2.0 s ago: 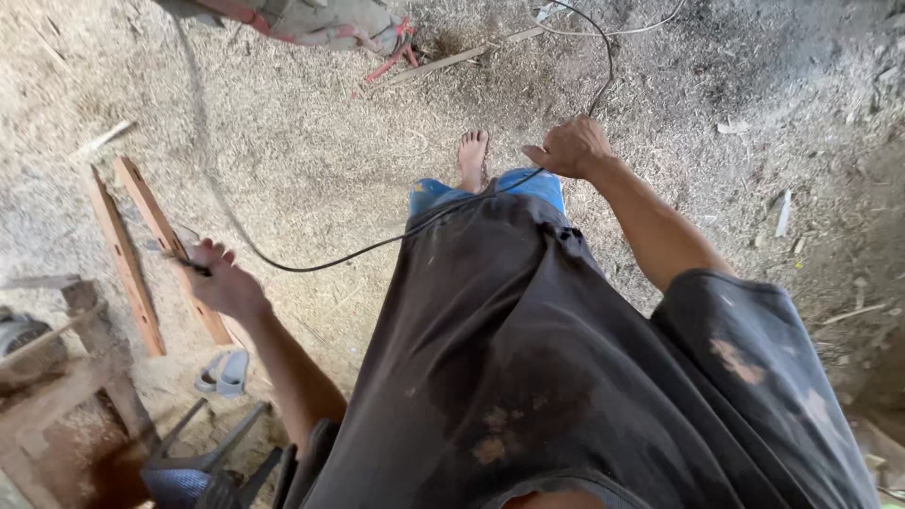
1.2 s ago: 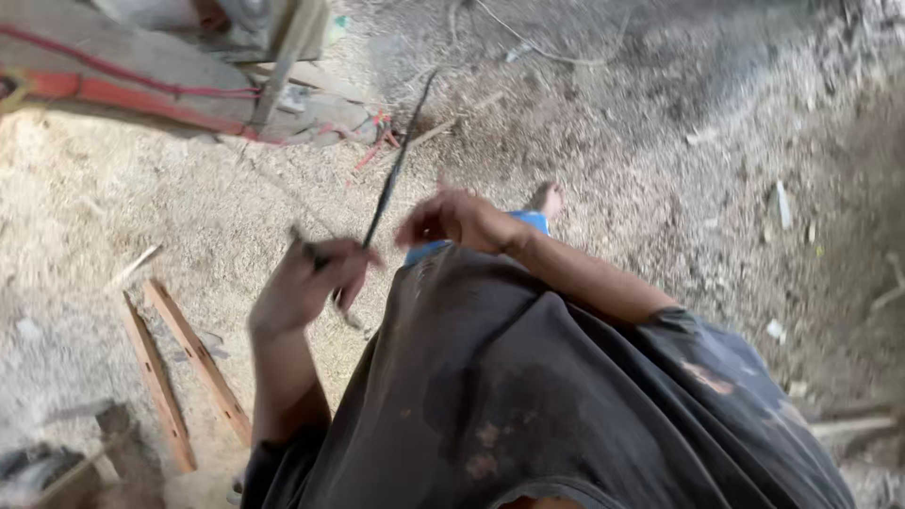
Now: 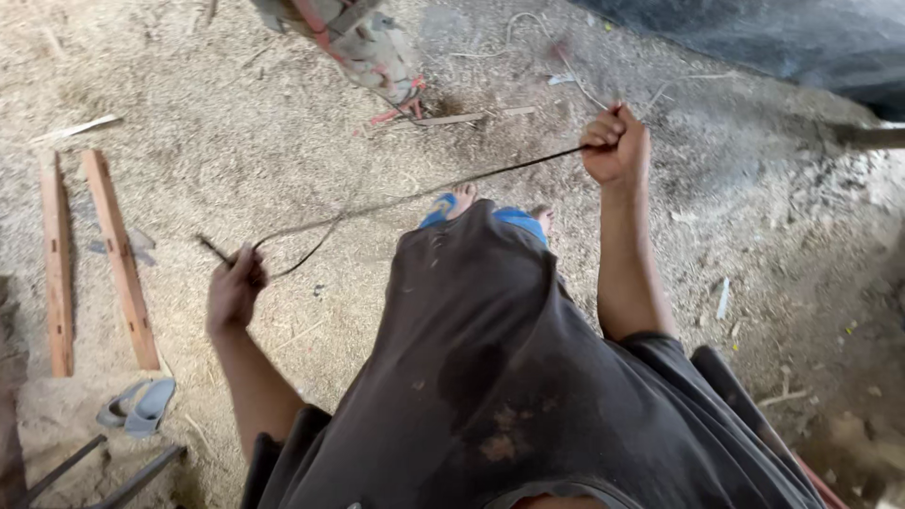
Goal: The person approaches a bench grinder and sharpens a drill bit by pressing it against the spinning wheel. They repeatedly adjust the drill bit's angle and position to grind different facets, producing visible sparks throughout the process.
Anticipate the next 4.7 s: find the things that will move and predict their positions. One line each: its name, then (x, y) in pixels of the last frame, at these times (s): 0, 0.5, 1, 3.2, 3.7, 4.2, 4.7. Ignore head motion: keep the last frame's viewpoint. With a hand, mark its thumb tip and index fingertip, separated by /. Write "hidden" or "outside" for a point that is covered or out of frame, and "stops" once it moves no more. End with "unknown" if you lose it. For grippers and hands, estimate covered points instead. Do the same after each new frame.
dark twist drill bit: (221, 254) (293, 280) (571, 99) (731, 18) (728, 17) (765, 46) outside
black power cord with red plug: (361, 212) (400, 236) (357, 217) (418, 216) stops
left hand: (253, 236)/(266, 247) (313, 257)/(323, 275) (600, 95)/(606, 81) unknown
right hand: (623, 82)/(613, 89) (773, 7)/(734, 21) (674, 97)/(655, 96) (700, 3)/(681, 17) outside/(683, 13) (742, 22)/(725, 29) outside

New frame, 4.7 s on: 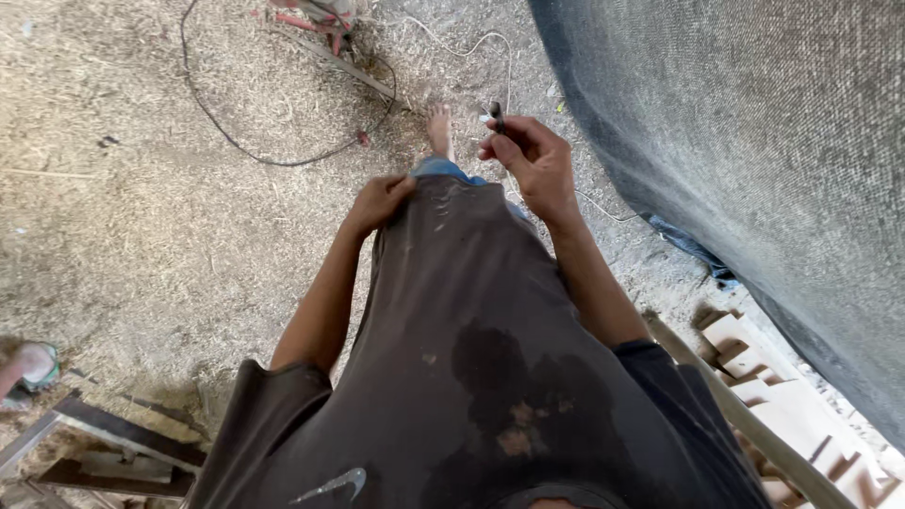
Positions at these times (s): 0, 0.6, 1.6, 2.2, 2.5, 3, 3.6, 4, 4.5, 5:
dark twist drill bit: (499, 124) (466, 71) outside outside outside outside outside outside outside outside
left hand: (427, 169)/(420, 180) (442, 57)/(445, 42) (454, 6)/outside outside outside outside outside outside outside outside
right hand: (497, 139)/(490, 125) (468, 66)/(454, 67) outside outside outside outside outside outside outside outside

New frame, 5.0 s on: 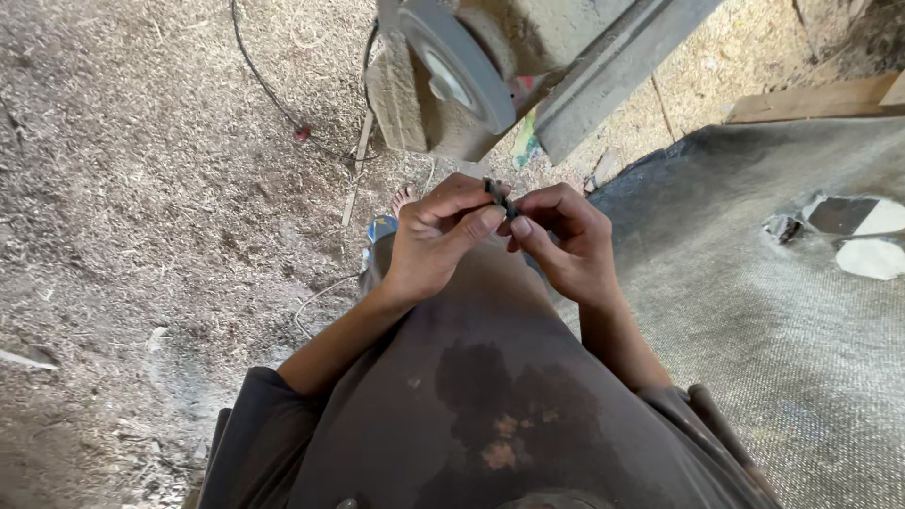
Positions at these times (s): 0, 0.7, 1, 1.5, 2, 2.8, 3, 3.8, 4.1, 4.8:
dark twist drill bit: (506, 206) (714, 139) (717, 84) (736, 34) outside outside outside outside stops
left hand: (489, 216)/(498, 200) (710, 156)/(717, 128) (708, 97)/(711, 79) (719, 52)/(714, 43) (747, 1)/outside outside outside stops
right hand: (520, 221)/(521, 210) (728, 147)/(706, 133) (738, 98)/(716, 78) (759, 48)/(756, 19) outside outside outside outside outside outside

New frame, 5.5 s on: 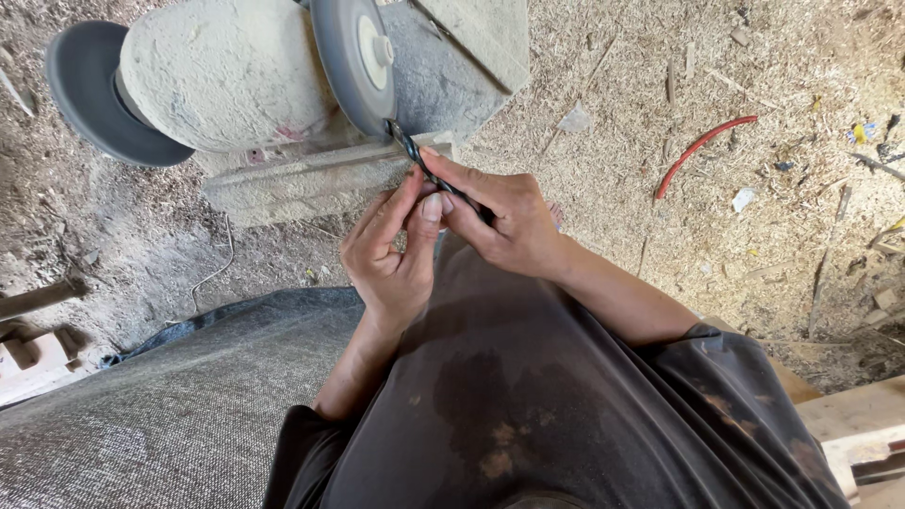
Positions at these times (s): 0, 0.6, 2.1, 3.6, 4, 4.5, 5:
dark twist drill bit: (437, 174) (477, 191) (439, 172) stops
left hand: (435, 200)/(420, 170) (485, 239)/(479, 208) (452, 213)/(429, 174) (446, 212)/(422, 171) stops
right hand: (443, 201)/(430, 146) (509, 212)/(483, 173) (453, 198)/(434, 146) (447, 200)/(427, 147) stops

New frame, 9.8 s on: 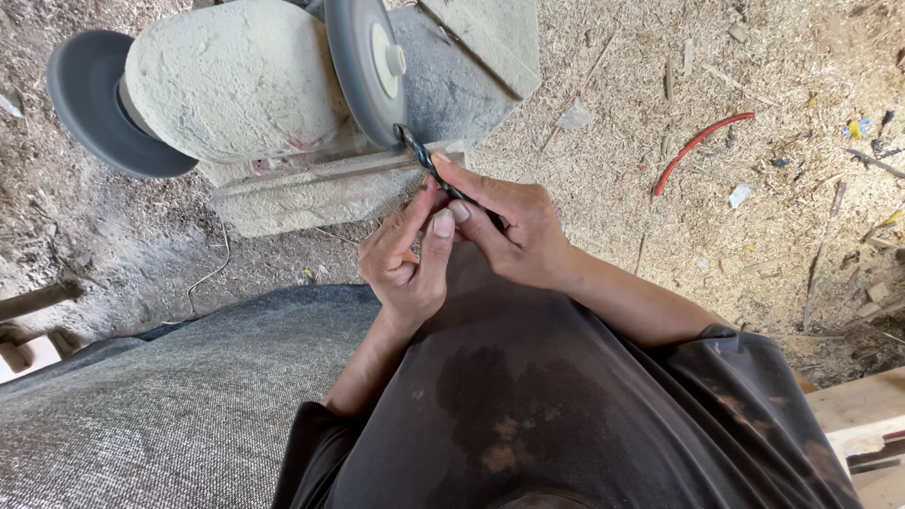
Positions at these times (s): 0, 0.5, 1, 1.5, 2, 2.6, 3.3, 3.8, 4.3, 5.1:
dark twist drill bit: (445, 181) (447, 180) (453, 177) (449, 174) (443, 172) (447, 174) (442, 173) (467, 186) (466, 198) (454, 192)
left hand: (444, 216)/(428, 182) (445, 216)/(429, 184) (450, 216)/(432, 183) (449, 214)/(433, 176) (449, 212)/(433, 176) (447, 213)/(432, 177) (448, 213)/(432, 176) (477, 234)/(465, 203) (472, 243)/(459, 215) (466, 238)/(447, 208)
right hand: (453, 210)/(440, 157) (456, 209)/(442, 159) (463, 203)/(446, 156) (467, 201)/(451, 153) (460, 205)/(442, 151) (459, 205)/(445, 154) (457, 206)/(440, 154) (503, 204)/(469, 169) (497, 212)/(470, 177) (486, 214)/(460, 173)

